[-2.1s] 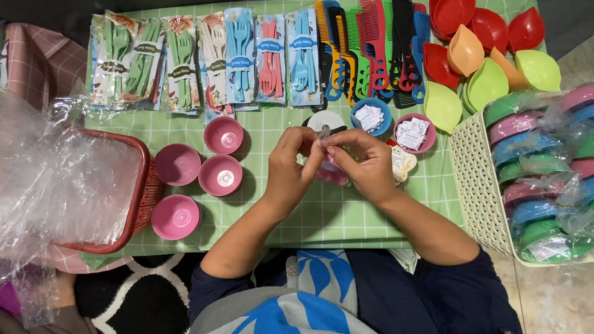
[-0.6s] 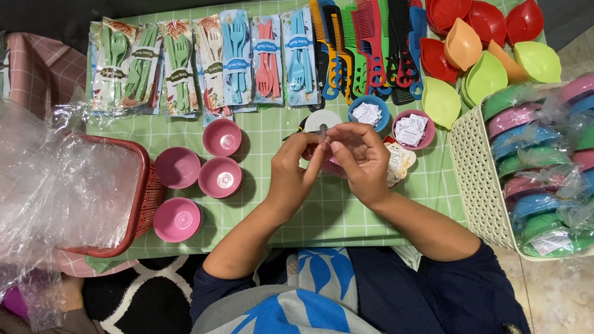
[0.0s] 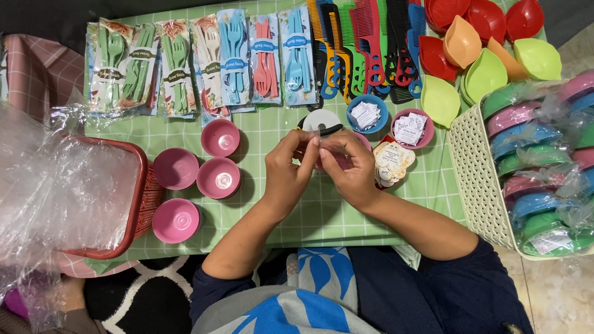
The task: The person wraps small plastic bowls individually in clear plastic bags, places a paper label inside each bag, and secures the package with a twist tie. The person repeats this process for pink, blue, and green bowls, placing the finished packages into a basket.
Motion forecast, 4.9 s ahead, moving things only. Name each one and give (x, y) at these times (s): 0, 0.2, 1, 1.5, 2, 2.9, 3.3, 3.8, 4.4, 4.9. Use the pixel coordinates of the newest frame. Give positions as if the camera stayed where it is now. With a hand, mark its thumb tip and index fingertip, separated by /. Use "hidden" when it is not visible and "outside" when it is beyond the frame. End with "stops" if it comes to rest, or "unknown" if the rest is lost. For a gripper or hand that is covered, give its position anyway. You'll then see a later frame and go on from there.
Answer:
left hand: (317, 140)/(318, 143) (313, 138)/(319, 144) (325, 149)/(324, 144) (328, 153)/(323, 149) (310, 140)/(314, 144) (319, 147)/(325, 146) (331, 152)/(328, 147) (312, 141)/(313, 148) (310, 136)/(316, 145) (317, 145)/(325, 138)
right hand: (320, 149)/(320, 147) (323, 144)/(321, 142) (340, 140)/(325, 139) (342, 147)/(338, 138) (320, 149)/(320, 148) (334, 140)/(326, 142) (342, 141)/(327, 144) (320, 151)/(321, 152) (313, 154)/(319, 152) (328, 143)/(324, 144)

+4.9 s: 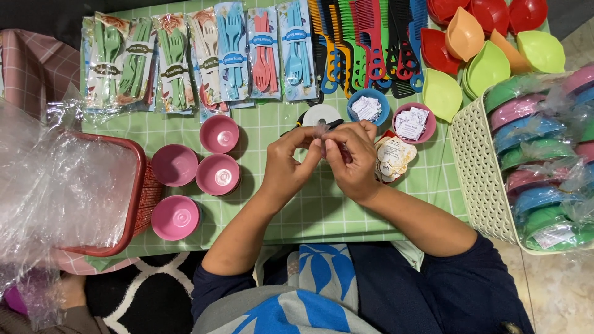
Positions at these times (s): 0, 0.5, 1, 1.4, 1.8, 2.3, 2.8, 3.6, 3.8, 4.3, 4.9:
pink bowl with label in clear bag: (329, 151) (325, 151) (328, 155) (331, 153) (328, 163) (326, 170) (331, 173) (294, 135) (300, 139) (301, 144) (305, 148)
left hand: (318, 140)/(326, 133) (325, 141)/(322, 134) (312, 136)/(315, 136) (317, 144)/(322, 139) (329, 153)/(337, 129) (328, 151)/(339, 155) (339, 158)/(342, 164) (277, 116)/(284, 111) (284, 117)/(291, 113) (283, 116)/(293, 114) (288, 117)/(300, 116)
right hand: (329, 138)/(325, 138) (331, 139)/(323, 131) (321, 145)/(321, 141) (314, 144)/(324, 149) (333, 147)/(337, 150) (338, 140)/(334, 137) (332, 137)/(333, 136) (356, 139)/(353, 140) (348, 142)/(349, 142) (353, 140)/(355, 140) (362, 142)/(360, 143)

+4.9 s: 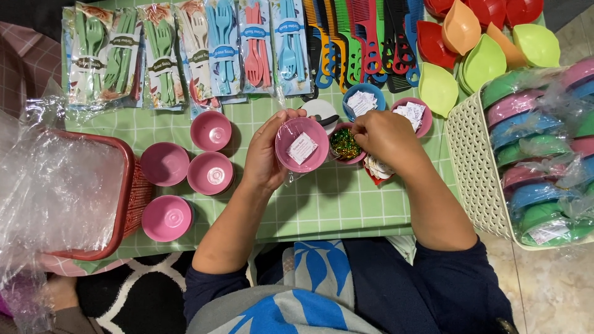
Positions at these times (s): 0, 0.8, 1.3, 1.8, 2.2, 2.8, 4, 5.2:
pink bowl with label in clear bag: (302, 145) (317, 168) (319, 171) (323, 163) (316, 159) (317, 160) (324, 165) (322, 160)
metallic twist tie: hidden (353, 130) (353, 135) (350, 135) (340, 136) (337, 140) (322, 138) (322, 137)
left hand: (284, 113)/(295, 112) (319, 132)/(328, 142) (331, 143)/(339, 154) (342, 159)/(347, 160) (334, 152)/(336, 151) (332, 148)/(334, 148) (322, 138)/(328, 146) (323, 148)/(323, 132)
right hand: (358, 138)/(357, 139) (364, 137)/(360, 145) (358, 139)/(363, 148) (357, 138)/(356, 145) (349, 136)/(353, 139) (340, 134)/(341, 138) (324, 144)/(331, 142) (327, 138)/(325, 135)

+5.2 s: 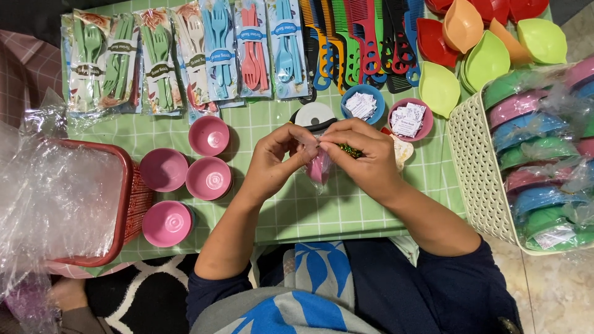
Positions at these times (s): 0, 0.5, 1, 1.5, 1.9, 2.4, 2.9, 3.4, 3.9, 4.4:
pink bowl with label in clear bag: (317, 166) (312, 161) (310, 159) (312, 159) (314, 161) (319, 170) (323, 184) (315, 154) stops
left hand: (318, 154)/(318, 138) (309, 147)/(319, 142) (315, 142)/(310, 137) (316, 144)/(317, 135) (324, 150)/(317, 141) (332, 158)/(328, 154) (328, 153)/(332, 153) (314, 140)/(312, 123) (310, 136)/(310, 123) (310, 136)/(310, 126)
right hand: (322, 144)/(319, 141) (321, 149)/(318, 140) (320, 147)/(319, 142) (322, 143)/(321, 141) (322, 144)/(320, 140) (319, 148)/(318, 131) (324, 136)/(325, 138) (313, 140)/(302, 128) (310, 137)/(303, 130) (311, 137)/(304, 134)

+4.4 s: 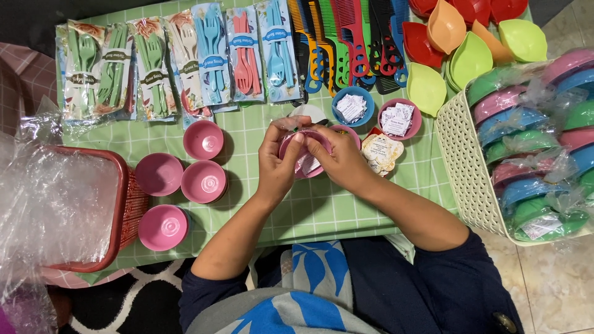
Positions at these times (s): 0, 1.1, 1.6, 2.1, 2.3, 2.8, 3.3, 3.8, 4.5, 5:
pink bowl with label in clear bag: (305, 153) (308, 149) (375, 170) outside outside outside outside outside outside outside
left hand: (301, 135)/(302, 126) (296, 131)/(302, 132) (311, 177)/(307, 140) (269, 173)/(274, 158) (266, 170)/(273, 157) (265, 166)/(272, 156) (261, 163)/(268, 153) (255, 161)/(262, 152) (251, 161)/(259, 152) (249, 159)/(257, 150)
right hand: (303, 137)/(296, 134) (312, 151)/(312, 124) (434, 183)/(439, 169) outside outside outside outside outside outside (401, 212)/(408, 201)

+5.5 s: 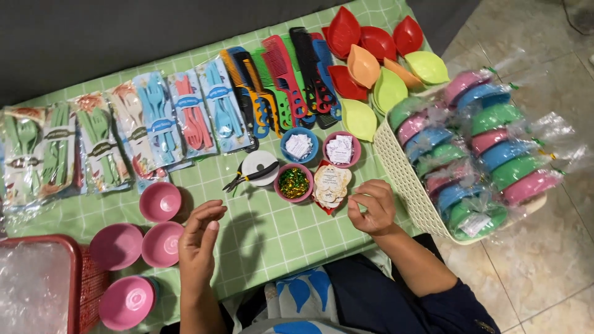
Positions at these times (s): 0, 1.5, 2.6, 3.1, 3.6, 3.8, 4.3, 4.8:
empty clear plastic bag: hidden outside outside (240, 215) (279, 213) (288, 208) (287, 216) (282, 223)
left hand: (214, 223)/(221, 211) outside outside (220, 225)/(190, 217) (251, 232)/(246, 216) (253, 220)/(254, 217) (254, 224)/(254, 219) (247, 235)/(248, 232)
right hand: (352, 203)/(351, 198) (350, 191)/(355, 190) (348, 189)/(351, 189) (302, 199)/(289, 198) (310, 198)/(310, 192) (322, 190)/(332, 180) (315, 213)/(311, 199) (316, 220)/(307, 205)

